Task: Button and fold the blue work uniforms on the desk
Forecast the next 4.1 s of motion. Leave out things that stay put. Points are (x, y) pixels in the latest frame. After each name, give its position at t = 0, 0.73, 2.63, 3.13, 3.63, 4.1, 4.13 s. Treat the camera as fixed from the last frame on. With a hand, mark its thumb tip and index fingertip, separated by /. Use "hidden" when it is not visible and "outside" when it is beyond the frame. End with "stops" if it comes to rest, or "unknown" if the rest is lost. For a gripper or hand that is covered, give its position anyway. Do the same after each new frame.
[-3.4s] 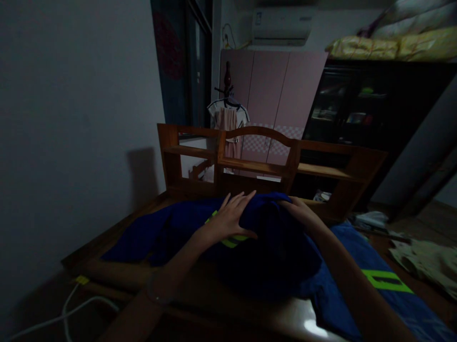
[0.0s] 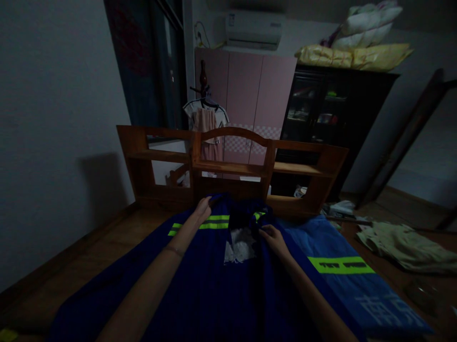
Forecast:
dark blue work jacket with reflective stripes: (228, 285) (227, 281) (231, 276) stops
right hand: (261, 230)/(261, 228) (250, 225)/(254, 209) (269, 216)/(270, 214) (259, 222)/(253, 213) (244, 233)/(239, 224) (246, 227)/(241, 217) (246, 227)/(241, 218)

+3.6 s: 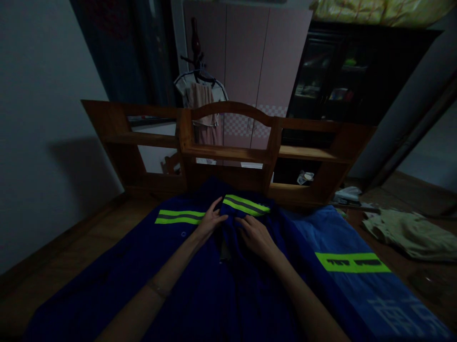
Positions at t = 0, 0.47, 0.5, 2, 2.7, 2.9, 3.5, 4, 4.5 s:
dark blue work jacket with reflective stripes: (223, 278) (224, 279) (224, 279) (226, 283) (223, 288) (221, 286) (212, 276) (214, 272) (214, 277)
left hand: (229, 216)/(223, 198) (240, 224)/(239, 206) (240, 223)/(239, 207) (219, 230)/(219, 227) (221, 220)/(223, 217) (220, 223)/(221, 219) stops
right hand: (242, 230)/(235, 220) (243, 224)/(238, 213) (243, 224)/(238, 213) (255, 209)/(251, 199) (230, 229)/(229, 219) (224, 242)/(227, 218) (224, 234)/(219, 230) (220, 233)/(222, 219) (221, 235)/(221, 221)

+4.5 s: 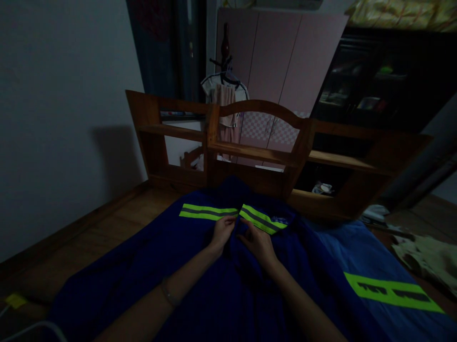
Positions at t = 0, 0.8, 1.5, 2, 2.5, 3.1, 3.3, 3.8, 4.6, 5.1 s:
right hand: (242, 235)/(242, 220) (241, 236)/(242, 224) (243, 231)/(241, 227) (244, 230)/(243, 221) (245, 231)/(242, 222) (244, 231)/(242, 224) (245, 231)/(243, 224) (245, 231)/(242, 225) (246, 231)/(243, 227) (251, 227)/(248, 228)

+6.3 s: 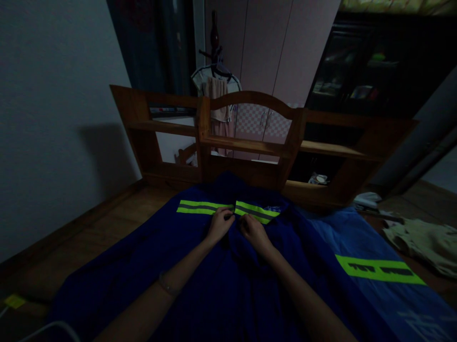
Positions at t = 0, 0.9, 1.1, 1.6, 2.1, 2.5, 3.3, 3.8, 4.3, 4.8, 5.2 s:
dark blue work jacket with reflective stripes: (231, 273) (234, 269) (234, 265) (237, 258) (235, 252) (235, 250) (237, 243) (237, 241) (236, 245) stops
left hand: (234, 215)/(234, 214) (179, 192)/(175, 194) (172, 173)/(172, 175) (198, 196)/(189, 184) (232, 241)/(234, 235) (235, 237)/(232, 236) (238, 232)/(236, 229) (238, 232)/(240, 230) (236, 233)/(239, 231) (238, 230)/(236, 231) (236, 233)/(233, 233)
right hand: (243, 226)/(240, 223) (312, 218)/(310, 215) (335, 194)/(332, 190) (315, 203)/(313, 191) (249, 257)/(240, 246) (241, 250)/(237, 254) (246, 236)/(239, 235) (246, 229)/(242, 228) (241, 235)/(242, 233) (241, 237)/(240, 235) (242, 232)/(240, 233)

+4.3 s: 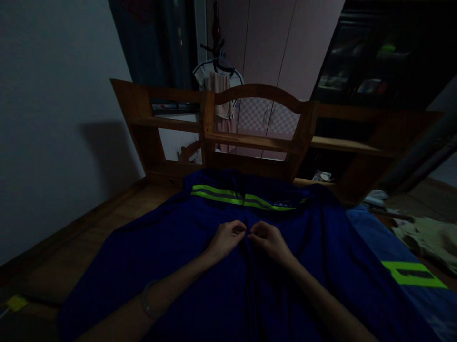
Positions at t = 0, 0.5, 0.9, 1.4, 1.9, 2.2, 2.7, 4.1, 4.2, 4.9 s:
dark blue work jacket with reflective stripes: (245, 246) (244, 246) (244, 246) (245, 246) (245, 247) (244, 247) (245, 247) (244, 249) (245, 250) (245, 278)
left hand: (245, 233)/(248, 232) (247, 231)/(244, 232) (244, 233)/(241, 234) (247, 232)/(246, 227) (249, 236)/(246, 228) (249, 236)/(246, 228) (248, 236)/(246, 229) (246, 234)/(242, 220) (245, 234)/(242, 212) (244, 268)/(243, 251)
right hand: (250, 235)/(251, 233) (250, 238)/(248, 235) (251, 233)/(249, 234) (253, 233)/(252, 238) (253, 233)/(253, 239) (253, 233)/(252, 239) (253, 234)/(252, 239) (253, 230)/(251, 229) (253, 232)/(251, 220) (275, 290)/(269, 272)

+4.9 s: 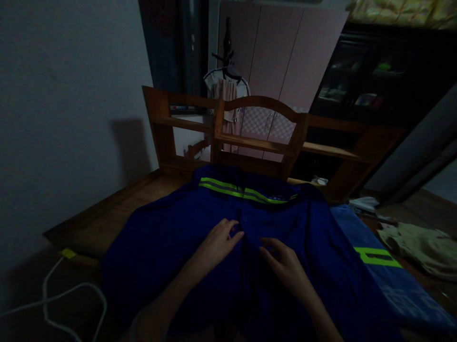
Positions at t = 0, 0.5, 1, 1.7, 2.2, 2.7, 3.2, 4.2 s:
left hand: (242, 233)/(242, 225) (236, 258)/(237, 256) (236, 254)/(233, 253) (247, 256)/(245, 254) (246, 258)/(246, 256) (246, 247)/(245, 245) (247, 256)/(249, 253) (248, 256)/(248, 255)
right hand: (264, 248)/(261, 239) (252, 263)/(251, 259) (254, 260)/(248, 257) (256, 259)/(253, 254) (256, 258)/(254, 264) (257, 259)/(253, 255) stops

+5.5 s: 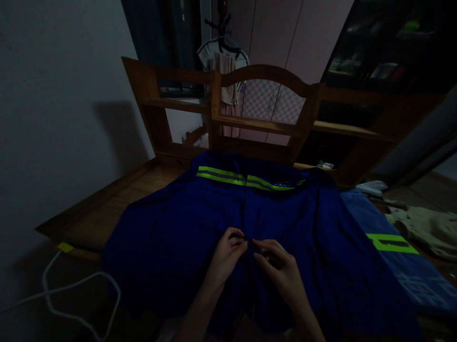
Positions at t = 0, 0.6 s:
right hand: (259, 255)/(255, 243) (257, 257)/(256, 255)

